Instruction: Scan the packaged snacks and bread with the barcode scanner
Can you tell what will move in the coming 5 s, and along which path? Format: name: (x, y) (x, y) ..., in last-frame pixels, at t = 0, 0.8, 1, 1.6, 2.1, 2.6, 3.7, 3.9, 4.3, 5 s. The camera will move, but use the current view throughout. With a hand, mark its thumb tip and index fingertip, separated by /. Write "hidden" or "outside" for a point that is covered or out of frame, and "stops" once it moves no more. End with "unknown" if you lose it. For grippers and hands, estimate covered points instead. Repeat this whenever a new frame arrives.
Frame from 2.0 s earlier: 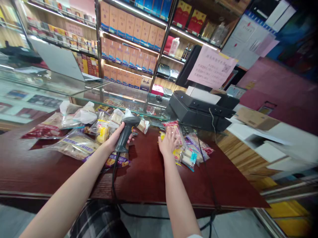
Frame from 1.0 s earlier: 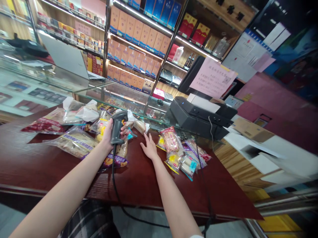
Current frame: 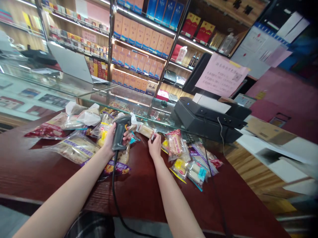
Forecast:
black handheld barcode scanner: (120, 131) (122, 132) (122, 133) (124, 133) (125, 134) (126, 135) stops
sandwich bread in clear and white wrapper: (146, 131) (149, 130) (148, 129) (156, 130) (156, 129) (154, 129) stops
left hand: (117, 124)/(128, 127) (119, 125)/(131, 127) (120, 125)/(131, 128) (121, 125)/(132, 129) (123, 126)/(134, 131) (124, 127)/(135, 132) (126, 127)/(135, 134) stops
right hand: (151, 140)/(153, 133) (150, 137)/(155, 133) (151, 136)/(155, 134) (159, 134)/(161, 132) (153, 136)/(159, 135) (154, 135)/(157, 134) stops

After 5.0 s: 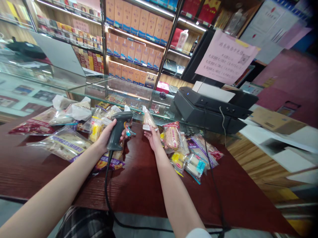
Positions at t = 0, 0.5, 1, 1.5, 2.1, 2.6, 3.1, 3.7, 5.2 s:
black handheld barcode scanner: (118, 128) (118, 128) (118, 129) (120, 130) (121, 133) (121, 131) (120, 131) (121, 132) (122, 133)
sandwich bread in clear and white wrapper: (148, 120) (148, 120) (148, 121) (148, 120) (148, 121) (149, 118) (148, 119) (155, 117) (146, 119)
left hand: (117, 121)/(127, 127) (117, 121)/(127, 126) (117, 121)/(127, 127) (121, 121)/(129, 129) (123, 123)/(127, 135) (123, 122)/(130, 131) (123, 122)/(130, 131) (123, 122)/(130, 132) (123, 123)/(129, 134)
right hand: (150, 126)/(152, 126) (150, 126)/(152, 126) (150, 126)/(153, 126) (150, 126)/(153, 126) (149, 127)/(153, 127) (149, 127)/(154, 125) (153, 125)/(152, 125) (161, 126)/(153, 128) (155, 125)/(148, 125)

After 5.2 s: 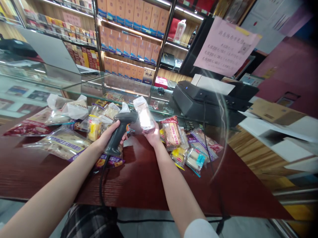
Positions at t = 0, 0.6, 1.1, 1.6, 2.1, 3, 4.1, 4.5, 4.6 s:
black handheld barcode scanner: (120, 131) (120, 131) (120, 131) (120, 130) (118, 129) (111, 124) (107, 122) stops
sandwich bread in clear and white wrapper: (144, 115) (141, 116) (142, 115) (141, 115) (149, 115) (154, 129) (160, 136) stops
left hand: (120, 121)/(127, 131) (121, 121)/(128, 131) (121, 120)/(126, 133) (121, 120)/(127, 131) (119, 119)/(127, 128) (109, 114)/(120, 121) (104, 114)/(114, 118) stops
right hand: (154, 122)/(147, 122) (152, 121)/(145, 123) (153, 121)/(145, 123) (153, 121)/(147, 123) (154, 122)/(157, 118) (155, 141)/(155, 137) (135, 139)/(132, 132) (121, 152)/(121, 143) (119, 153)/(121, 145)

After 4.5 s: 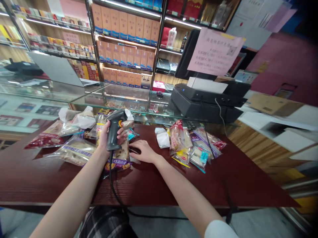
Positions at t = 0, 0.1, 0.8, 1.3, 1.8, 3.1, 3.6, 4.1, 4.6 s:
black handheld barcode scanner: (113, 129) (113, 129) (114, 129) (113, 129) (113, 128) (113, 128) (118, 130) (119, 130) (123, 131)
bread pack with purple trim: (121, 157) (121, 157) (135, 140) (135, 136) (138, 128) (142, 126) (140, 126) (146, 125) (143, 125)
left hand: (110, 122)/(121, 124) (109, 122)/(120, 123) (110, 121)/(121, 123) (109, 121)/(120, 123) (109, 121)/(120, 123) (108, 120)/(119, 124) (115, 121)/(125, 126) (116, 121)/(124, 130) (121, 122)/(129, 129)
right hand: (128, 155)/(128, 147) (127, 157)/(128, 149) (141, 138)/(142, 134) (145, 134)/(143, 131) (142, 136)/(143, 128) (140, 138)/(152, 127) (142, 138)/(150, 127) (145, 136)/(153, 127) (146, 137)/(149, 127)

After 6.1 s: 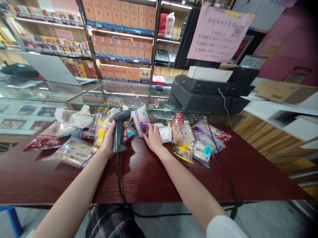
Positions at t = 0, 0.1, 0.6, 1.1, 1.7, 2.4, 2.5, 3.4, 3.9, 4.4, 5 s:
black handheld barcode scanner: (119, 129) (119, 129) (118, 128) (114, 127) (113, 127) (105, 123) (104, 124) (101, 124) (106, 124) (113, 127) (123, 131)
bread pack with purple trim: (142, 121) (142, 121) (142, 112) (168, 116) stops
small snack pack with turquoise edges: (130, 134) (130, 134) (130, 134) (130, 134) (130, 134) (130, 134) (130, 134) (131, 122) (143, 116) stops
left hand: (116, 119)/(127, 126) (116, 119)/(127, 126) (114, 119)/(125, 126) (110, 118)/(122, 125) (107, 118)/(119, 126) (97, 115)/(112, 121) (95, 115)/(111, 120) (92, 116)/(106, 121) (100, 116)/(112, 121) (110, 118)/(119, 125) (121, 121)/(129, 128)
right hand: (145, 134)/(147, 123) (145, 134)/(148, 123) (150, 128)/(148, 117) (163, 126)/(164, 117) (149, 132)/(149, 122) (126, 135)/(133, 121) (126, 134)/(130, 122) (137, 122)/(135, 123) (146, 116)/(143, 117) (148, 115)/(143, 118) (148, 115)/(143, 118)

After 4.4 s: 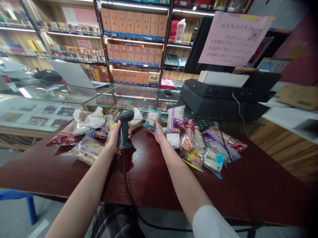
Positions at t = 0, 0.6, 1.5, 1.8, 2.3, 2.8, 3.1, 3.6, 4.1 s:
black handheld barcode scanner: (124, 128) (132, 133) (133, 134) (133, 135) (133, 135) (133, 135) (133, 134) (133, 134) (130, 131)
left hand: (121, 120)/(129, 127) (131, 123)/(138, 130) (132, 123)/(140, 133) (133, 123)/(140, 132) (132, 123)/(140, 132) (133, 123)/(140, 132) (133, 123)/(140, 132) (132, 123)/(139, 132) (127, 121)/(136, 129)

